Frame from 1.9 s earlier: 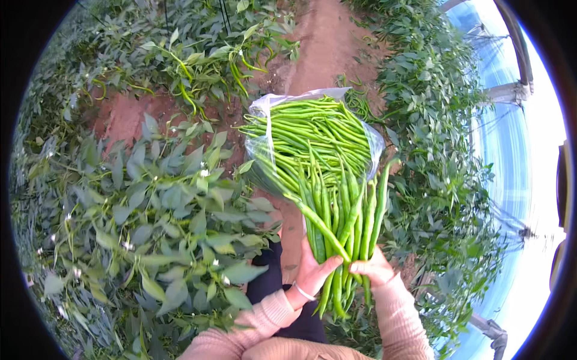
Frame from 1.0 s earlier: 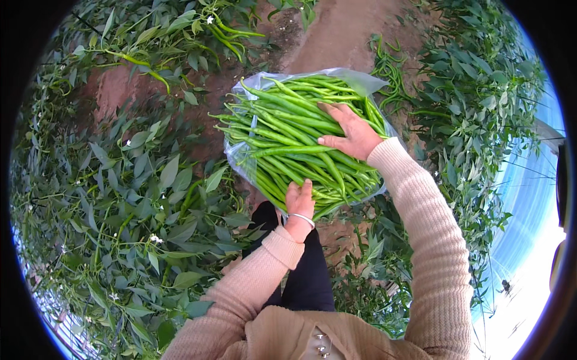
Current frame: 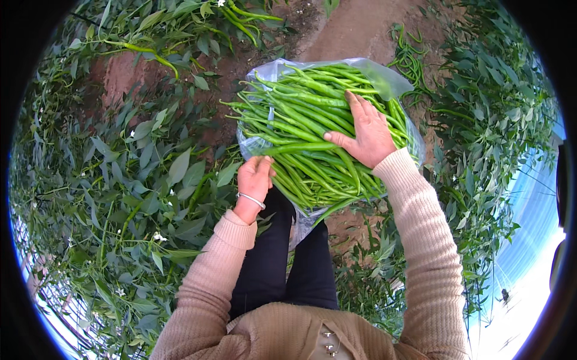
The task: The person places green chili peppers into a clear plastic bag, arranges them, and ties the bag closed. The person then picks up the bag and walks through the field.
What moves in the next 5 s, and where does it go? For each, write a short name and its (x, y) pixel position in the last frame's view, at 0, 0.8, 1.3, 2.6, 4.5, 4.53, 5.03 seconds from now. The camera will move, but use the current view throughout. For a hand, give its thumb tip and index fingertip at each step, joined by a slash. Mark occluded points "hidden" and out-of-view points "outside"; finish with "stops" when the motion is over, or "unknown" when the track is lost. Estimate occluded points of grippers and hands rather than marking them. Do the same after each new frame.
left hand: (269, 158)/(274, 163) (267, 124)/(265, 120) (269, 124)/(265, 120) (237, 92)/(228, 88) (272, 118)/(269, 109) (274, 119)/(269, 110) (252, 109)/(253, 105)
right hand: (327, 136)/(354, 92) (331, 164)/(344, 94) (331, 151)/(344, 94) (331, 154)/(345, 107) (340, 139)/(333, 112) (342, 134)/(338, 108) (346, 109)/(351, 94)

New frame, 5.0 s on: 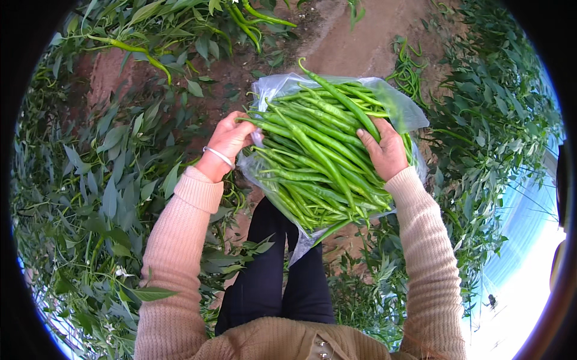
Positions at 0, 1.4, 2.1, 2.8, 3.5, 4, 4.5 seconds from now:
bunch of green chili peppers: (323, 144) (331, 141) (314, 138) (311, 135) (338, 149) (330, 150) (318, 136)
left hand: (255, 125)/(256, 120) (245, 128)/(239, 104) (237, 116)/(234, 101) (239, 97)/(233, 86) (346, 127)/(334, 116) (335, 110)/(332, 104) (254, 66)/(251, 68)
right hand: (358, 133)/(363, 117) (360, 121)/(358, 108) (334, 118)/(335, 106) (350, 103)/(346, 94) (398, 122)/(394, 108) (332, 98)/(337, 89) (314, 103)/(327, 85)

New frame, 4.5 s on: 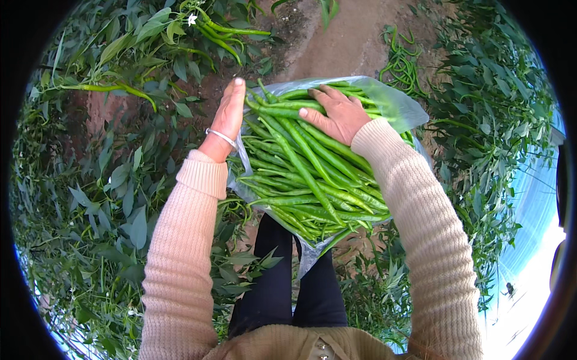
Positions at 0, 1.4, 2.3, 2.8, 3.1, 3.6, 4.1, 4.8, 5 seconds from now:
bunch of green chili peppers: (311, 146) (312, 161) (313, 163) (312, 166) (330, 169) (333, 156) (346, 158) (351, 163) (353, 162)
clear plastic bag of green chilies: (320, 162) (325, 168) (325, 168) (325, 169) (335, 165) stops
left hand: (234, 82)/(235, 82) (244, 126)/(254, 104) (240, 142)/(243, 110) (243, 115)/(247, 105) (314, 151)/(319, 114) (294, 177)/(317, 131) (323, 180)/(346, 113) (318, 182)/(344, 110) (319, 182)/(343, 115)
right hand: (300, 113)/(315, 89) (300, 143)/(303, 110) (303, 132)/(319, 99) (292, 149)/(312, 101) (300, 116)/(310, 94) (344, 112)/(343, 93) (357, 119)/(352, 107) (386, 130)/(394, 122) (395, 103)/(407, 88)

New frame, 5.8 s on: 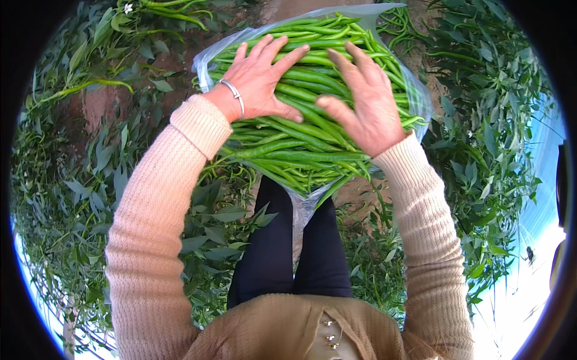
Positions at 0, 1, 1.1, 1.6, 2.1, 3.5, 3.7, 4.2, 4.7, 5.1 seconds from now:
clear plastic bag of green chilies: (311, 103) (303, 107) (301, 108) (293, 114) (291, 112) (298, 109) (300, 110) (301, 107) (302, 112) (307, 109)
left hand: (294, 115)/(304, 45) (220, 115)/(218, 115) (215, 124)/(213, 124) (203, 153)/(206, 144) (207, 156)/(205, 147) (204, 146)/(199, 143) (204, 149)/(200, 143) (190, 143)/(184, 123) (202, 142)/(191, 123) (230, 140)/(221, 122)
right hand: (319, 102)/(337, 53) (288, 163)/(269, 129) (287, 159)/(268, 129) (285, 145)/(278, 133) (277, 145)/(271, 127) (266, 158)/(259, 150) (267, 156)/(260, 148) (244, 146)/(242, 135) (308, 152)/(312, 144) (304, 151)/(310, 143)

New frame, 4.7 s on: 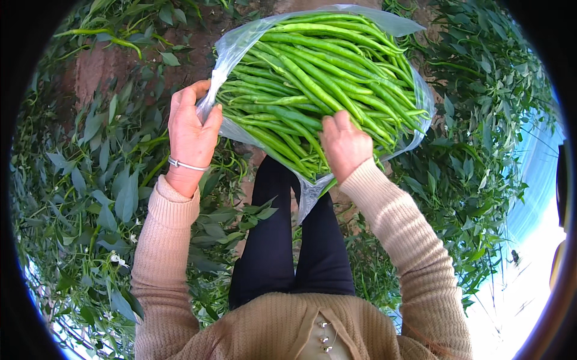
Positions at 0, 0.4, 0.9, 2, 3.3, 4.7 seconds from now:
bunch of green chili peppers: (323, 76) (323, 76) (316, 81) (334, 90) (332, 88) (306, 83)
left hand: (216, 109)/(208, 87) (250, 108)/(246, 86) (246, 96)/(248, 84) (301, 118)/(331, 81) (297, 58)/(308, 34) (254, 92)/(265, 77)
right hand: (321, 135)/(326, 127) (321, 131)/(329, 122) (353, 129)/(365, 117) (397, 119)/(403, 112) (393, 103)/(400, 87) (390, 109)/(392, 101)

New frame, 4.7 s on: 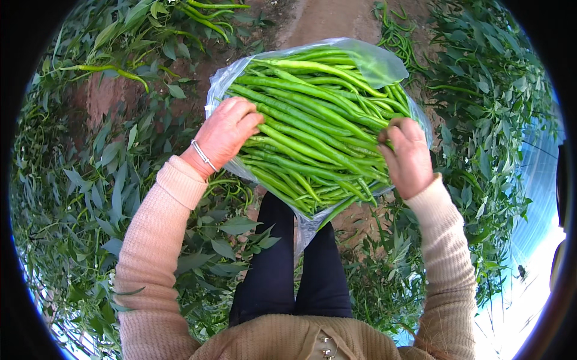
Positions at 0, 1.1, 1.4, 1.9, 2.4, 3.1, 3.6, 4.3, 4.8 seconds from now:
bunch of green chili peppers: (308, 119) (310, 124) (310, 124) (310, 124) (311, 135) (306, 141) (304, 131) (304, 124) (302, 124)
clear plastic bag of green chilies: (316, 130) (322, 133) (327, 131) (334, 132) (330, 140) (324, 147) (328, 142) (312, 141) (309, 142)
left hand: (255, 132)/(265, 119) (207, 148)/(204, 143) (207, 153)/(208, 150) (215, 135)/(220, 132) (202, 153)/(209, 168) (212, 191)/(218, 205) (210, 168)/(218, 182) (200, 156)/(210, 169) (201, 155)/(210, 167)
right hand: (386, 148)/(387, 140) (329, 213)/(326, 203) (381, 204)/(392, 191) (435, 161)/(434, 156) (430, 180)/(425, 182) (437, 187)/(434, 190) (329, 113)/(334, 95) (350, 134)/(355, 113) (352, 132)/(355, 115)

